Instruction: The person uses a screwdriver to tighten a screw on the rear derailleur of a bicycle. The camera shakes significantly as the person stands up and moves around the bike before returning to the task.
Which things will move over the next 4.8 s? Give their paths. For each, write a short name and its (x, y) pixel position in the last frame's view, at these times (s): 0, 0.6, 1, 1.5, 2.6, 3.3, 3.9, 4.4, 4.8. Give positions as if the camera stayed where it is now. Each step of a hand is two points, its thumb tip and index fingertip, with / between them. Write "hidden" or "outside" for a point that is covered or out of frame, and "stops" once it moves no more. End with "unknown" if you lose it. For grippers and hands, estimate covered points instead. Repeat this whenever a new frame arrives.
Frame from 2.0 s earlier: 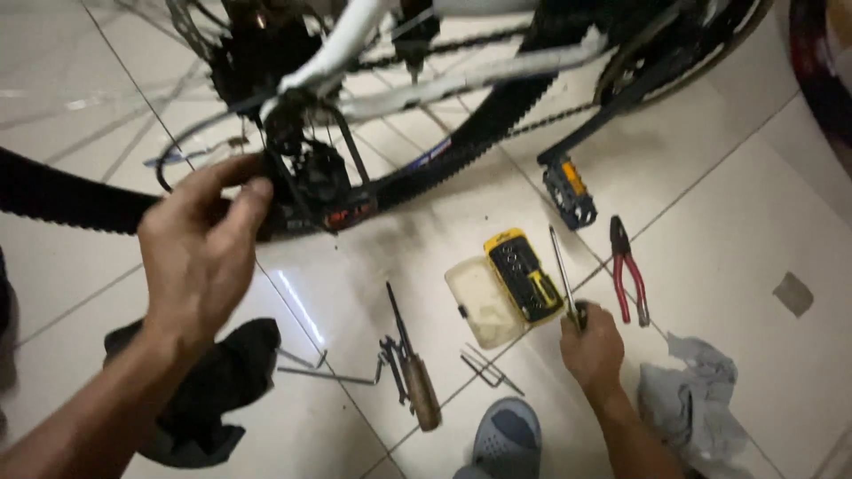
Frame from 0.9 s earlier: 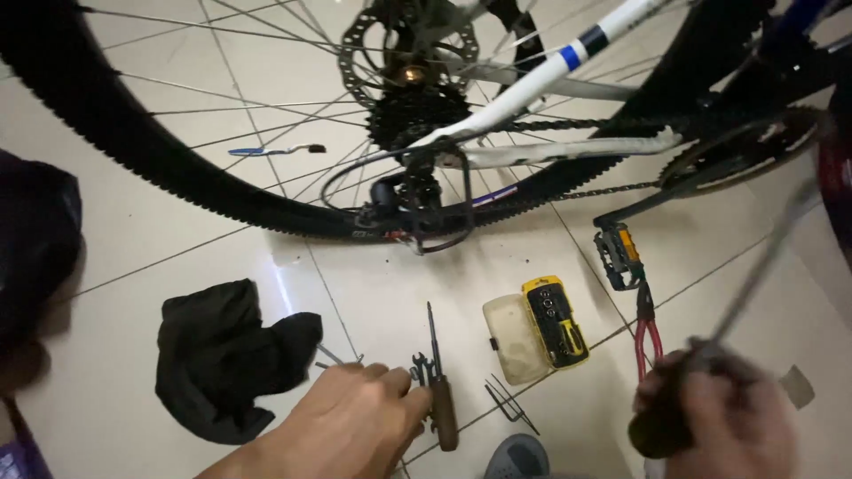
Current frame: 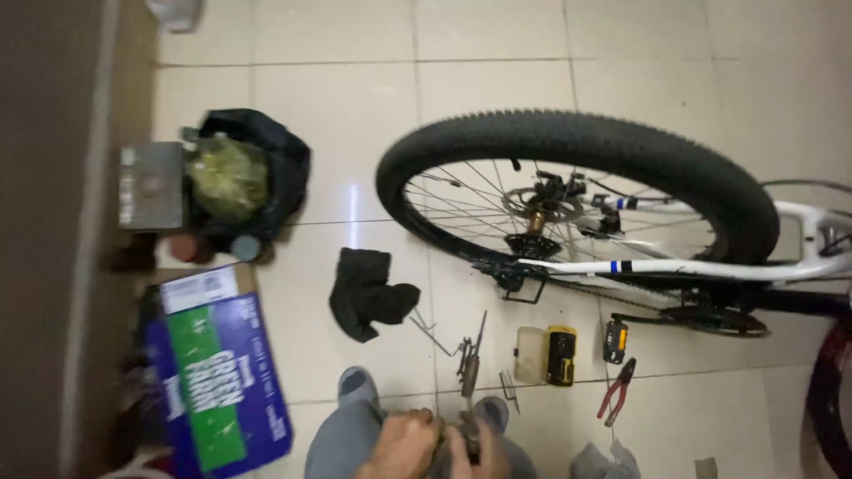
screwdriver with yellow-green handle: (469, 403) (432, 378) (473, 366) (534, 216) outside (789, 9) (710, 94) (698, 102) (737, 66)
left hand: (427, 437)/(431, 434) outside outside outside outside outside (684, 84)/(687, 89) (687, 93)/(683, 97) (721, 63)/(712, 67)
right hand: (451, 426)/(457, 418) (405, 422)/(457, 389) (427, 349)/(427, 398) (500, 188)/(492, 228) outside outside/(766, 3) (709, 86)/(697, 87) (701, 94)/(684, 104) (741, 49)/(721, 58)

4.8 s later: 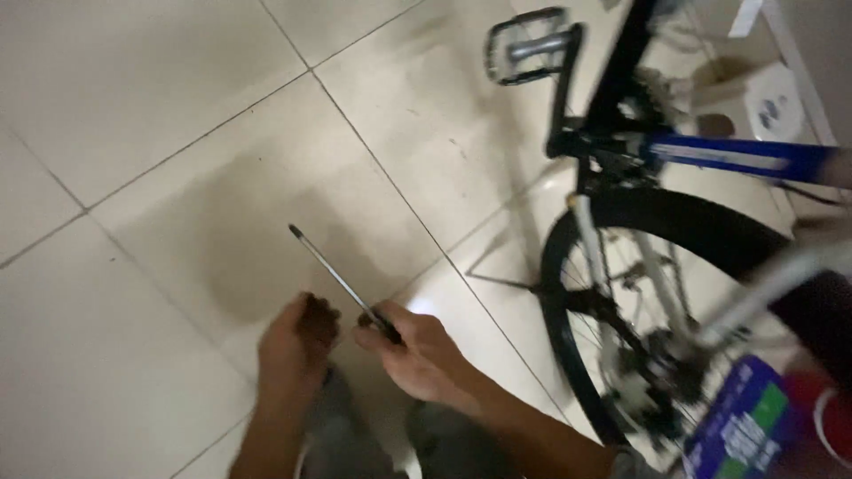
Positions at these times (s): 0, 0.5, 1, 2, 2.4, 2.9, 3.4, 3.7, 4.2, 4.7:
screwdriver with yellow-green handle: (365, 307) hidden hidden outside outside outside outside outside outside outside

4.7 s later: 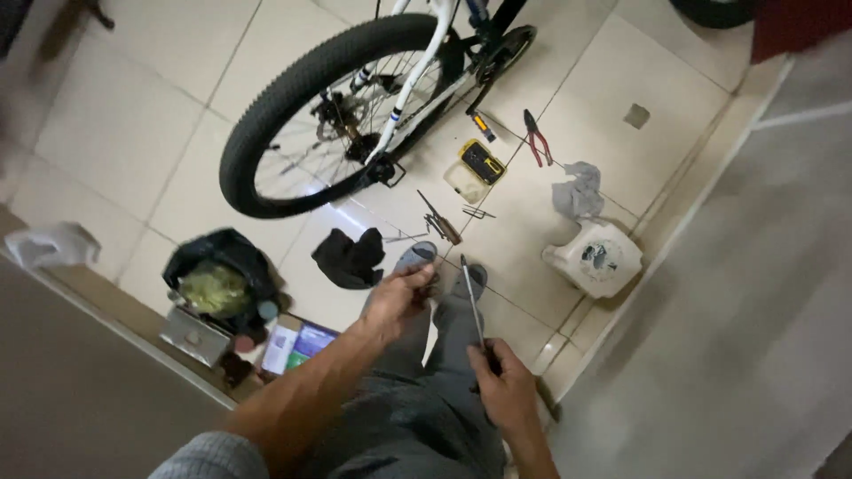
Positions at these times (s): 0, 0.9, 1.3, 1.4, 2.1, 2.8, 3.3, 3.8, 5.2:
screwdriver with yellow-green handle: (482, 337) (456, 221) (422, 187) (412, 187) (399, 189) (396, 193) (404, 193) (430, 216) (431, 224)
left hand: (431, 270)/(431, 269) (387, 219)/(386, 222) (381, 199)/(381, 199) (383, 195)/(381, 192) (388, 183)/(388, 186) (389, 185)/(390, 182) (378, 202)/(378, 196) (388, 191)/(392, 180) (388, 190)/(391, 185)
right hand: (473, 349)/(472, 357) (440, 223)/(442, 227) (406, 193)/(410, 192) (396, 193)/(399, 188) (386, 192)/(388, 187) (386, 200)/(382, 192) (400, 204)/(399, 195) (432, 232)/(429, 216) (435, 237)/(430, 223)

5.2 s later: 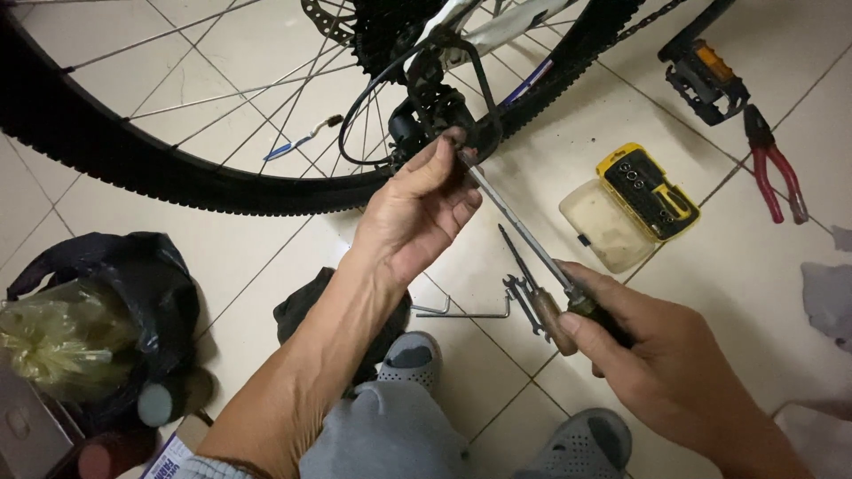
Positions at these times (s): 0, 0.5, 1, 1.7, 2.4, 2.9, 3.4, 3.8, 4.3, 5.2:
screwdriver with yellow-green handle: (562, 279) (577, 278) (557, 269) (526, 235) (511, 218) (511, 213) (510, 209) (514, 212) (523, 208) (526, 201)
small dark screw: (461, 152) (465, 155) (456, 121) (436, 86) (434, 75) (433, 69) (421, 64) stops
left hand: (448, 146)/(460, 137) (455, 152)/(468, 142) (448, 119)/(469, 114) (438, 108)/(440, 92) (435, 90)/(431, 75) (431, 84)/(426, 76) (446, 93)/(472, 103) (451, 93)/(459, 112) (419, 116)/(409, 113) (402, 67)/(419, 96)
right hand: (574, 326)/(556, 279) (582, 318)/(572, 257) (563, 317)/(570, 277) (528, 269)/(523, 232) (511, 255)/(503, 224) (510, 246)/(509, 212) (522, 224)/(499, 203) (518, 302)/(531, 229) (541, 276)/(552, 228) (536, 262)/(564, 254)

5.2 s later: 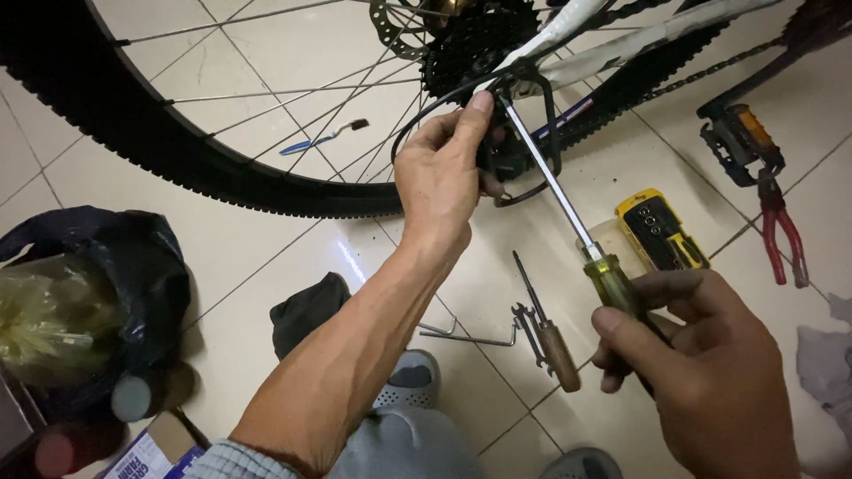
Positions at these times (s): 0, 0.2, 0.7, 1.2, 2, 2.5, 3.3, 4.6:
right hand: (598, 312)/(625, 307) (611, 304)/(611, 297) (586, 316)/(608, 292) (606, 294)/(588, 288) (616, 295)/(596, 295) (624, 288)/(592, 284) (611, 295)/(606, 276) (613, 294)/(605, 291)

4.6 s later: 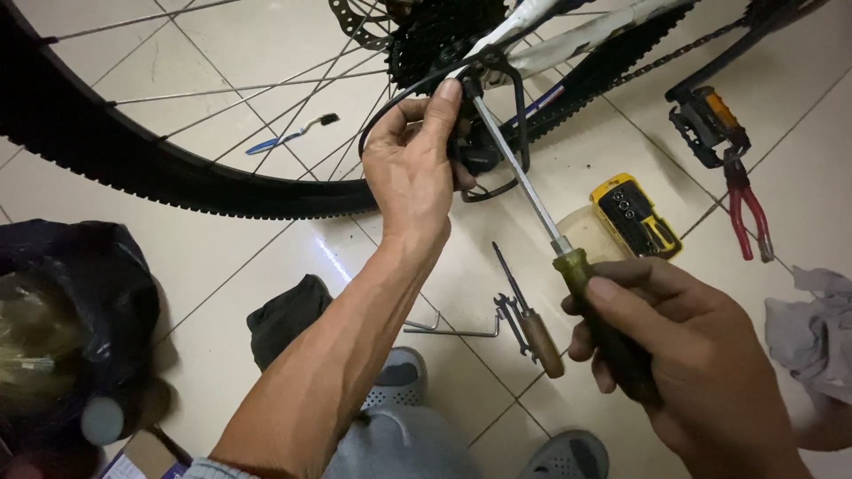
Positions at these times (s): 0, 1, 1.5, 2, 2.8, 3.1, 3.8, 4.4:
left hand: (450, 83)/(448, 116) (448, 104)/(455, 113) stops
right hand: (593, 286)/(585, 284) (586, 277)/(565, 274) (614, 277)/(577, 278) (591, 310)/(595, 282) (573, 297)/(605, 267) (605, 286)/(589, 274) (584, 298)/(584, 272) (588, 301)/(588, 273)

